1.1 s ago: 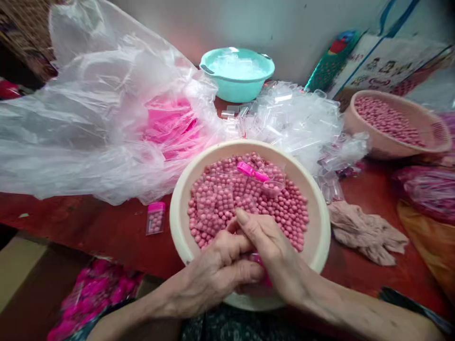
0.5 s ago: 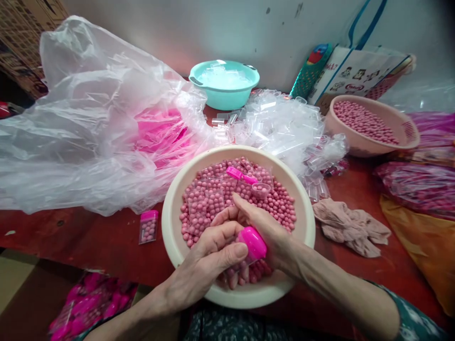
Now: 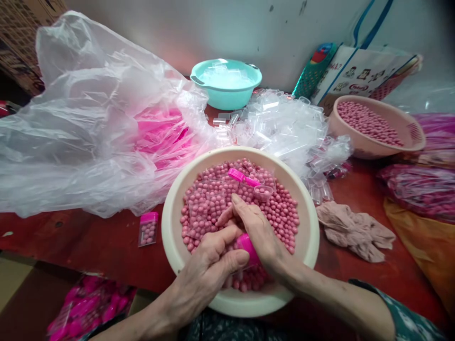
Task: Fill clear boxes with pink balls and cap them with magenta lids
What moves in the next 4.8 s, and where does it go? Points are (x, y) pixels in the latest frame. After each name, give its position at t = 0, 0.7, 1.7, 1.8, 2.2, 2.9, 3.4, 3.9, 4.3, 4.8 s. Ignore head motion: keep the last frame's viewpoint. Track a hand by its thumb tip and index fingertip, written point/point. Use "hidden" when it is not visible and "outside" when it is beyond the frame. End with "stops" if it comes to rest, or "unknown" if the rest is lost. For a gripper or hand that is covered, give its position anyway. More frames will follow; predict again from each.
clear box of pink balls with magenta lid: (242, 254) (153, 222) (149, 229) stops
clear box of pink balls: (263, 193) (265, 194) (228, 230) (228, 228) (230, 232) (231, 238) (227, 235) (226, 234) (225, 232) (221, 234)
magenta flip lid: (244, 177) (244, 177) (239, 177) (241, 173) (244, 205) (240, 223) (235, 221) (231, 219) (231, 218) (227, 219)
left hand: (254, 252)/(250, 261) (160, 219)/(155, 207) (238, 234)/(239, 220) (236, 234)/(237, 218) (235, 232)/(239, 216) (239, 240)/(245, 230) (234, 233)/(241, 224) (230, 231)/(237, 229) (230, 230)/(235, 226) (227, 230)/(229, 225)
right hand: (233, 194)/(219, 226) (262, 198)/(267, 201) (246, 184)/(240, 173) (246, 181)/(241, 173) (248, 215)/(249, 215) (257, 236)/(236, 222) (247, 225)/(233, 221) (246, 227)/(231, 218) (241, 222)/(228, 217) (244, 227)/(229, 217)

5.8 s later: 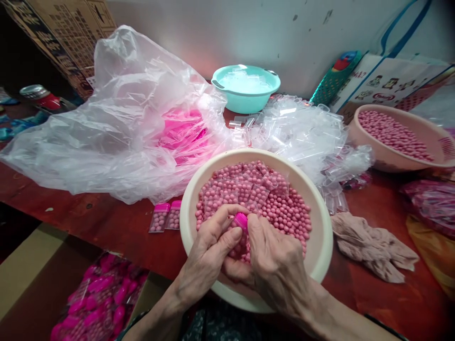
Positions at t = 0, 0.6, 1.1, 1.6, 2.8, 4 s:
clear box of pink balls: (239, 234) (241, 233) (238, 233) (234, 230) (164, 229) hidden
magenta flip lid: (241, 221) (249, 219) (242, 222) (238, 212) (169, 221) hidden
left hand: (242, 228)/(243, 206) (244, 224)/(244, 199) (241, 230)/(245, 206) (232, 218)/(234, 196) (175, 224)/(166, 213) (168, 226)/(170, 207)
right hand: (241, 240)/(243, 236) (270, 208)/(263, 204) (231, 240)/(237, 231) (229, 242)/(233, 215) (290, 191)/(286, 179) (290, 204)/(288, 195)

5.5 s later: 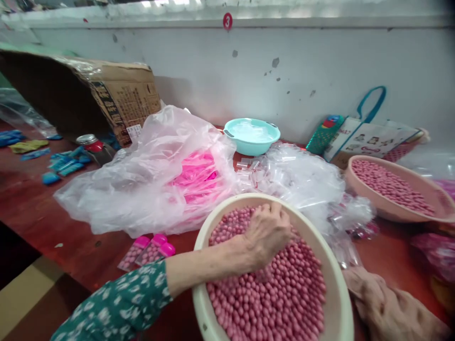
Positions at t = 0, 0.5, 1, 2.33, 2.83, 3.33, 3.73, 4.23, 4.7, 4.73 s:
bunch of magenta lids: hidden (197, 173) (197, 173) (206, 155) (290, 272) (302, 307) (315, 319) stops
clear box of pink balls: hidden hidden hidden hidden hidden (305, 251) (304, 248) (303, 244) (302, 240) (301, 241)
large translucent plastic bag: (160, 178) (153, 171) (154, 175) (158, 169) stops
left hand: (280, 222)/(280, 227) (184, 167)/(182, 164) (195, 172)/(194, 165) (202, 171)/(206, 158) (267, 300)/(279, 261) (261, 308)/(274, 314) (302, 246)/(304, 255) (306, 250)/(305, 258) (312, 246)/(311, 246) (310, 247)/(311, 247)

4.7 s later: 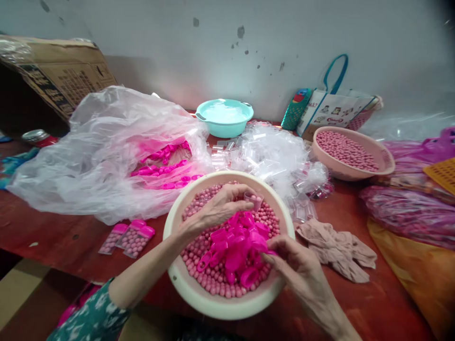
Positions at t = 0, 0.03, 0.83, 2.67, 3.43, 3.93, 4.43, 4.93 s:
clear box of pink balls: (252, 202) (251, 202) (236, 239) (226, 244) (224, 240) (223, 237) (225, 238) (224, 243)
magenta flip lid: (269, 254) (269, 253) (251, 228) (231, 231) (230, 228) (230, 226) (231, 225) (231, 230)
left hand: (257, 205)/(260, 206) (255, 205)/(259, 205) (244, 248)/(246, 238) (235, 239)/(238, 227) unknown
right hand: (265, 254)/(264, 254) (265, 254)/(266, 254) (264, 238)/(254, 224) (231, 251)/(239, 246) unknown

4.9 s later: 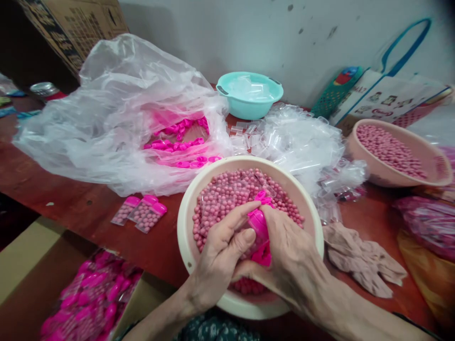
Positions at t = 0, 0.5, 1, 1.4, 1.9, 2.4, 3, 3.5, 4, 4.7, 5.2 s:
clear box of pink balls: (249, 239) (238, 230) (147, 218) (170, 214) stops
magenta flip lid: (258, 225) (244, 216) (135, 207) (172, 202) stops
clear box of pink balls: hidden hidden hidden hidden (272, 192) (258, 192) (223, 206) (226, 217) (231, 226) (242, 232) (244, 236)
magenta flip lid: hidden hidden hidden hidden hidden hidden (241, 211) (253, 203) (241, 211) (265, 203) (251, 213)
left hand: (255, 228)/(260, 201) (249, 221)/(251, 202) (146, 217)/(129, 198) (170, 214)/(168, 205) (203, 203)/(208, 195) (260, 210)/(259, 184) (221, 206)/(220, 199) (227, 215)/(227, 211) (238, 228)/(238, 216) (246, 238)/(247, 226) (249, 245)/(250, 229)
right hand: (245, 257)/(255, 213) (250, 227)/(246, 223) (353, 241)/(354, 228) (351, 235)/(353, 232) (273, 195)/(267, 190) (273, 199)/(266, 195) (252, 217)/(244, 217) (267, 205)/(261, 208) (259, 218)/(248, 210) (260, 217)/(257, 209) (252, 236)/(249, 223)

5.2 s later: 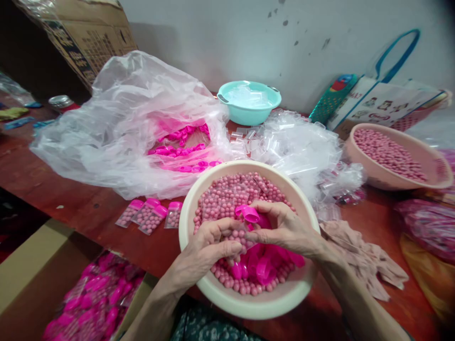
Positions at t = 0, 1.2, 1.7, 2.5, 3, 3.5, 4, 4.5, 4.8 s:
clear box of pink balls: (242, 237) (236, 232) (231, 234) (228, 230) (229, 237) (229, 240) (225, 232) (218, 232) (218, 232)
magenta flip lid: (248, 214) (244, 218) (239, 223) (236, 216) (236, 225) (236, 227) (232, 221) (223, 219) (227, 213)
left hand: (246, 245)/(247, 230) (241, 235)/(241, 224) (240, 235)/(240, 207) (236, 230)/(234, 209) (235, 233)/(239, 235) (235, 232)/(240, 234) (232, 227)/(237, 214) (223, 222)/(226, 210) (220, 217)/(224, 206)
right hand: (249, 237)/(247, 224) (262, 234)/(247, 206) (241, 266)/(240, 223) (226, 245)/(232, 221) (257, 237)/(233, 220) (254, 243)/(237, 211) (222, 254)/(235, 222) (213, 241)/(223, 226) (239, 223)/(247, 202)

